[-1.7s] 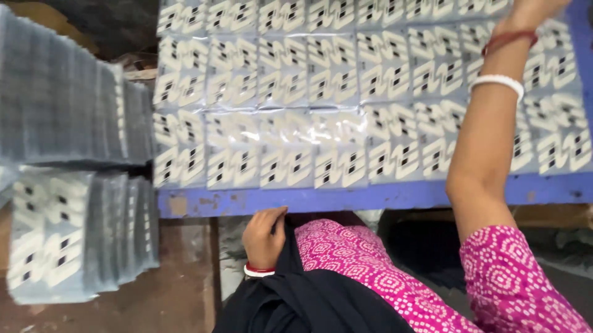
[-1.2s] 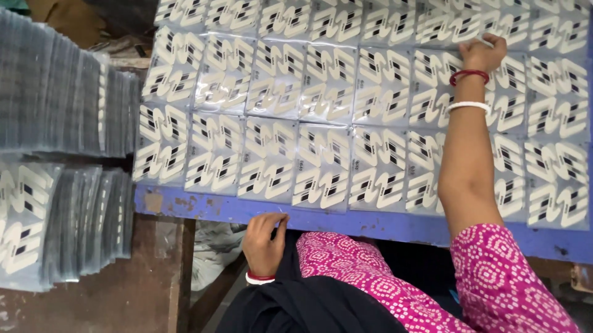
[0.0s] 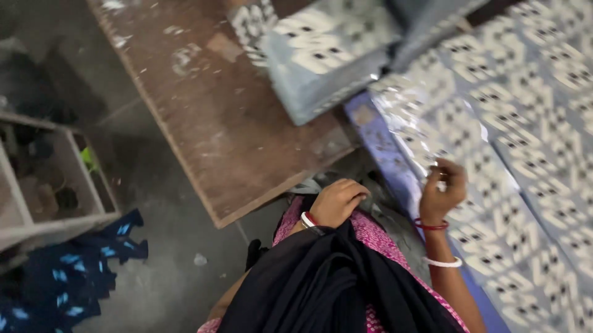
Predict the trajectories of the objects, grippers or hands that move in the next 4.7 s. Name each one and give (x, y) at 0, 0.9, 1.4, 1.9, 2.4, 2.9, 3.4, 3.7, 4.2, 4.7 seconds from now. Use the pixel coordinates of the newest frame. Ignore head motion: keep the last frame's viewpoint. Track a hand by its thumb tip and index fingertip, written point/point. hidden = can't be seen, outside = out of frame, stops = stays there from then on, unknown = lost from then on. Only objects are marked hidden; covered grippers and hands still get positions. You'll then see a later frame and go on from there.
clear sheet with white logos: (252, 28) (225, 36) (142, 18) (363, 173) (574, 321) (569, 294) outside hidden hidden hidden
small thin pick tool: hidden hidden hidden hidden hidden outside (452, 279) (386, 242) (274, 179) (260, 168)
left hand: (362, 199)/(366, 193) (163, 168)/(165, 160) (182, 152)/(179, 147) (282, 185)/(287, 182) (337, 230)/(343, 229) (351, 239)/(358, 238) (346, 237)/(355, 235) (322, 223)/(330, 221) (241, 202)/(243, 198) (215, 197)/(214, 196)
right hand: (439, 167)/(440, 164) (182, 38)/(176, 35) outside unknown

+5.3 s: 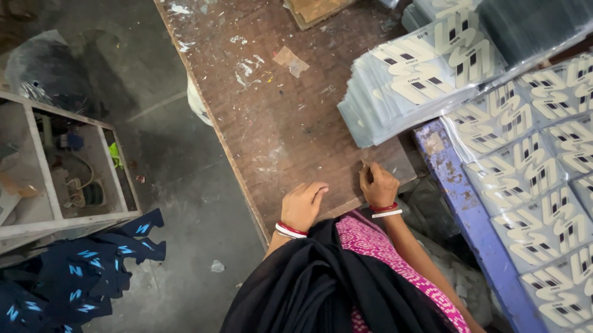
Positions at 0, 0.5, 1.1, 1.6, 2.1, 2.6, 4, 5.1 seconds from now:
clear sheet with white logos: hidden hidden hidden hidden hidden (320, 42) outside outside
small thin pick tool: (363, 163) (364, 161) (363, 163) (361, 163) (361, 160) (336, 153) hidden outside
left hand: (326, 191)/(325, 188) (322, 186)/(324, 177) (322, 188)/(323, 176) (321, 192)/(323, 189) (325, 193)/(327, 193) (324, 185)/(314, 184) (356, 196)/(355, 190) (485, 326)/(482, 318)
right hand: (364, 166)/(364, 162) (366, 164)/(368, 163) (364, 165)/(364, 161) (362, 166)/(362, 161) (363, 164)/(362, 159) (338, 156)/(339, 154) (564, 38)/(569, 47) outside

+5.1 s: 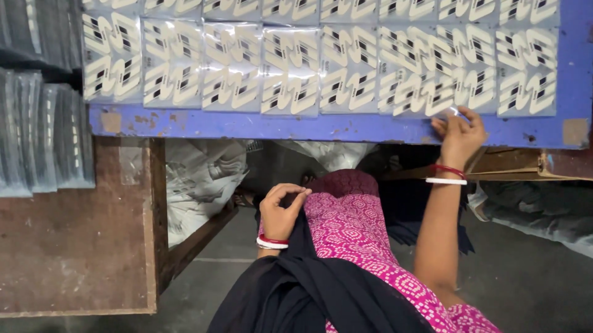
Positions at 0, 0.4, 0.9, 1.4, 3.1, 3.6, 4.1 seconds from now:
clear sheet with white logos: (422, 74) (416, 70) (369, 156) stops
left hand: (307, 192)/(300, 190) (308, 192)/(309, 186) (288, 192)/(284, 189) (184, 248)/(181, 244) outside (115, 286)/(109, 283) (232, 216)/(228, 213)
right hand: (453, 114)/(462, 108) (447, 109)/(453, 102) (425, 104)/(430, 97) (171, 223)/(157, 227) outside unknown

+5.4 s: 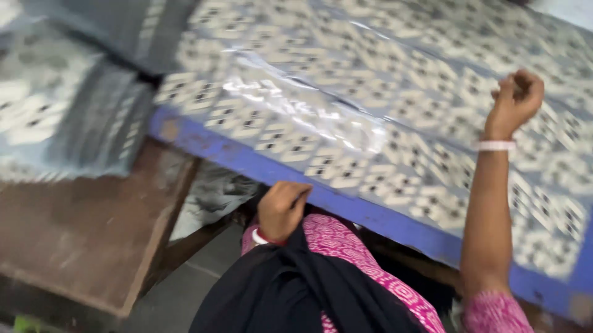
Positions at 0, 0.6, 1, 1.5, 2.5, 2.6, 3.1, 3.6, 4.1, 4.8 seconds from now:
clear sheet with white logos: hidden (138, 126) (138, 126) (127, 138) hidden hidden (519, 201) (519, 166) hidden hidden
small thin pick tool: hidden hidden hidden hidden hidden hidden (542, 262) (549, 229) hidden hidden
left hand: (304, 193)/(305, 186) (182, 252)/(178, 248) (77, 303)/(72, 306) (39, 308)/(35, 320) (161, 264)/(161, 257) (194, 264)/(196, 258) (312, 272)/(315, 264) (329, 275)/(330, 268) (293, 266)/(295, 262) (124, 321)/(122, 316)
right hand: (508, 78)/(514, 76) (216, 195)/(212, 198) (53, 242)/(45, 242) (28, 185)/(22, 183) unknown

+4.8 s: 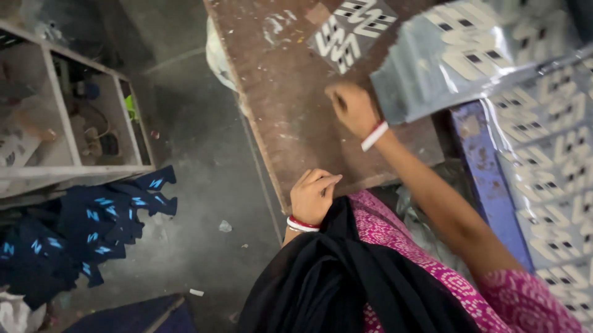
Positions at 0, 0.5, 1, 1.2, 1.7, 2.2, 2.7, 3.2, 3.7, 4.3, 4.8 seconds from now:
clear sheet with white logos: (352, 32) (352, 32) (352, 32) (352, 32) (331, 38) (319, 61) outside outside outside outside outside
left hand: (336, 181)/(341, 176) (282, 158)/(287, 150) (281, 147)/(287, 137) (286, 145)/(290, 134) (286, 138)/(286, 132) (332, 165)/(339, 156) (457, 230)/(468, 228) (511, 314)/(530, 317) (524, 329)/(539, 331) stops
right hand: (336, 97)/(331, 92) (296, 37)/(286, 29) (288, 24)/(281, 24) outside outside (320, 41)/(310, 28) outside outside outside outside outside

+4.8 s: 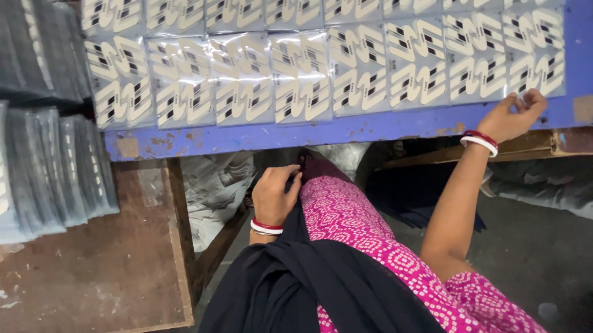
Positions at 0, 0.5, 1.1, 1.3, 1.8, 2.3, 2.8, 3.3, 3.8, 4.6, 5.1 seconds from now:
clear sheet with white logos: hidden hidden (65, 223) (65, 223) (68, 245) outside (114, 198) (505, 41) (496, 23) (493, 4) (493, 4)
left hand: (299, 175)/(296, 166) (256, 189)/(251, 181) outside outside outside outside (177, 303)/(174, 297) (285, 247)/(283, 240) (300, 227)/(299, 221) (307, 217)/(308, 210) (306, 214)/(306, 208)
right hand: (512, 95)/(524, 92) (325, 78)/(322, 72) (98, 308)/(82, 317) (27, 301)/(19, 302) (29, 279)/(31, 276) outside (182, 167)/(164, 164) (525, 78)/(538, 68) (534, 41)/(532, 32) unknown

